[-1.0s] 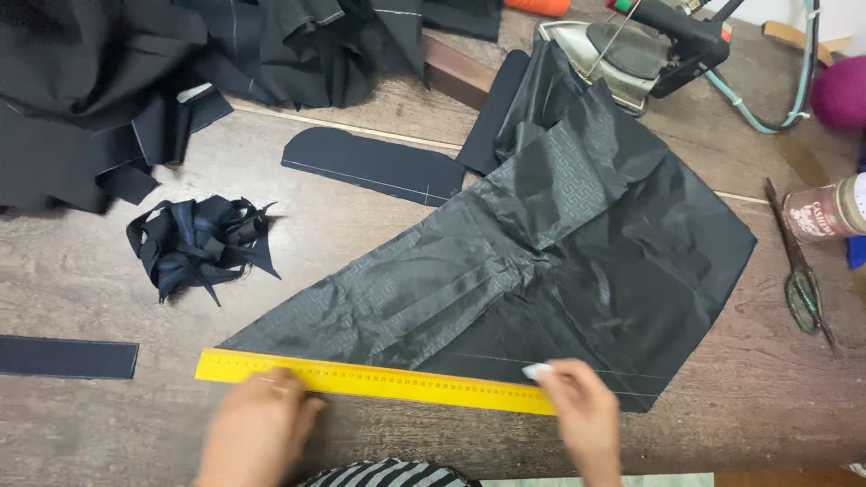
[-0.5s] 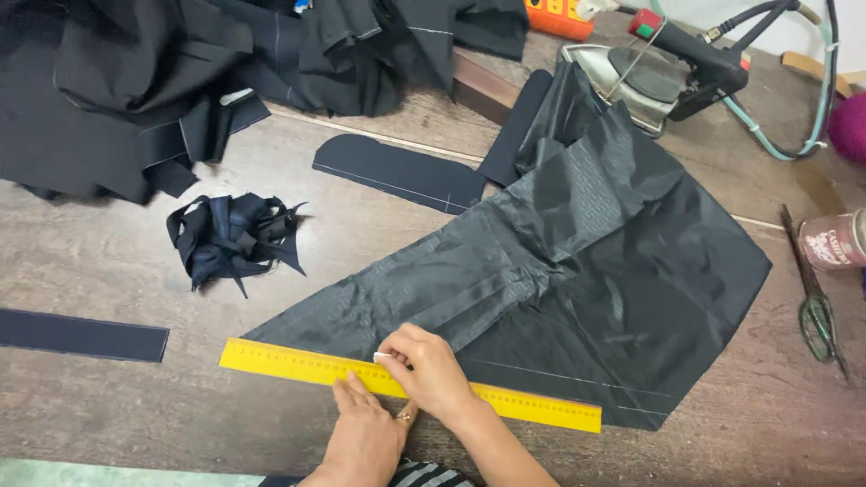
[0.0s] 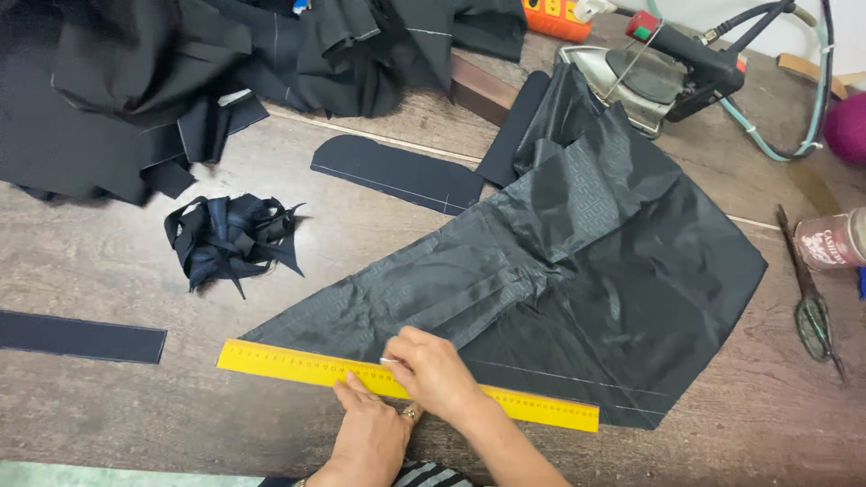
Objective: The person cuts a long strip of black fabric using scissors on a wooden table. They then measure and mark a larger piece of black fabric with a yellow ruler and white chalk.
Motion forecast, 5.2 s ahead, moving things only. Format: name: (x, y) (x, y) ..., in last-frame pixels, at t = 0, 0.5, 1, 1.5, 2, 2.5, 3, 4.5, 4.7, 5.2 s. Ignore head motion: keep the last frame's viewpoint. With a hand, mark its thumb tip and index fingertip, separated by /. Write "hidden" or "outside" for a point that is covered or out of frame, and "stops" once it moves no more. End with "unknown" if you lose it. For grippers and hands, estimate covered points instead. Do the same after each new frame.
yellow ruler: (406, 387) (402, 385) (408, 383) (409, 384) (414, 367) stops
white tailor's chalk: (388, 361) (578, 394) (608, 412) (617, 413) (614, 398) (612, 399) (613, 400) (614, 400) (614, 399) (521, 362)
left hand: (397, 422)/(415, 400) (375, 420)/(366, 393) (220, 364)/(210, 366) (214, 352)/(206, 368) (226, 331)/(220, 347) (227, 329)/(219, 346) (228, 327)/(219, 345) (228, 328)/(219, 347) (228, 328)/(219, 347) (325, 377)/(307, 350)
right hand: (392, 362)/(398, 367) (582, 396)/(586, 401) (617, 414)/(618, 420) (623, 411)/(622, 418) (621, 396)/(621, 402) (620, 399)/(621, 404) (620, 400)/(621, 405) (623, 400)/(625, 405) (623, 399)/(625, 406) (525, 367)/(528, 368)

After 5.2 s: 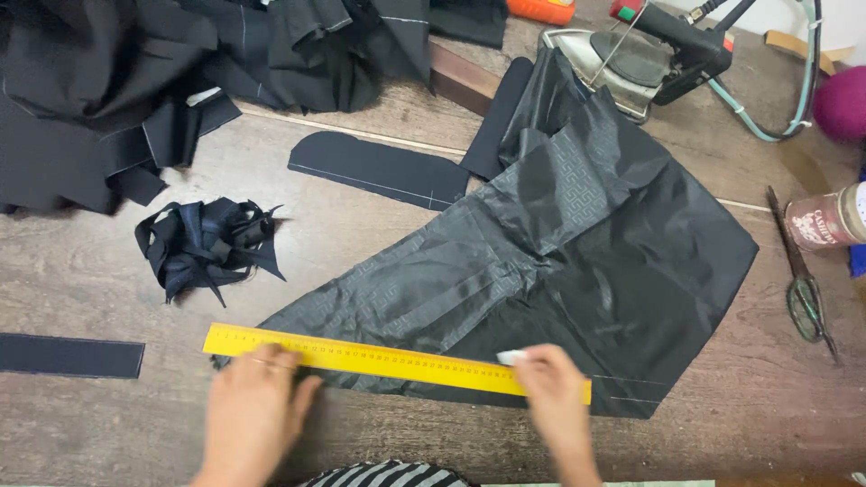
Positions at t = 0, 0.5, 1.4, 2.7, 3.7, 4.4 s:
yellow ruler: (398, 365) (395, 371) (400, 368) (398, 368) (393, 362) (423, 380)
white tailor's chalk: (510, 357) (294, 328) (260, 316) (251, 319) (525, 371) (474, 412)
left hand: (310, 382)/(290, 356) (357, 407)/(363, 375) (379, 396)/(371, 372) (369, 384)/(351, 352) (353, 372)/(354, 339) (387, 363)/(370, 357)
right hand: (515, 362)/(518, 363) (297, 326)/(287, 324) (262, 315)/(252, 311) (251, 317)/(248, 320) (523, 368)/(522, 374) (482, 409)/(489, 407)

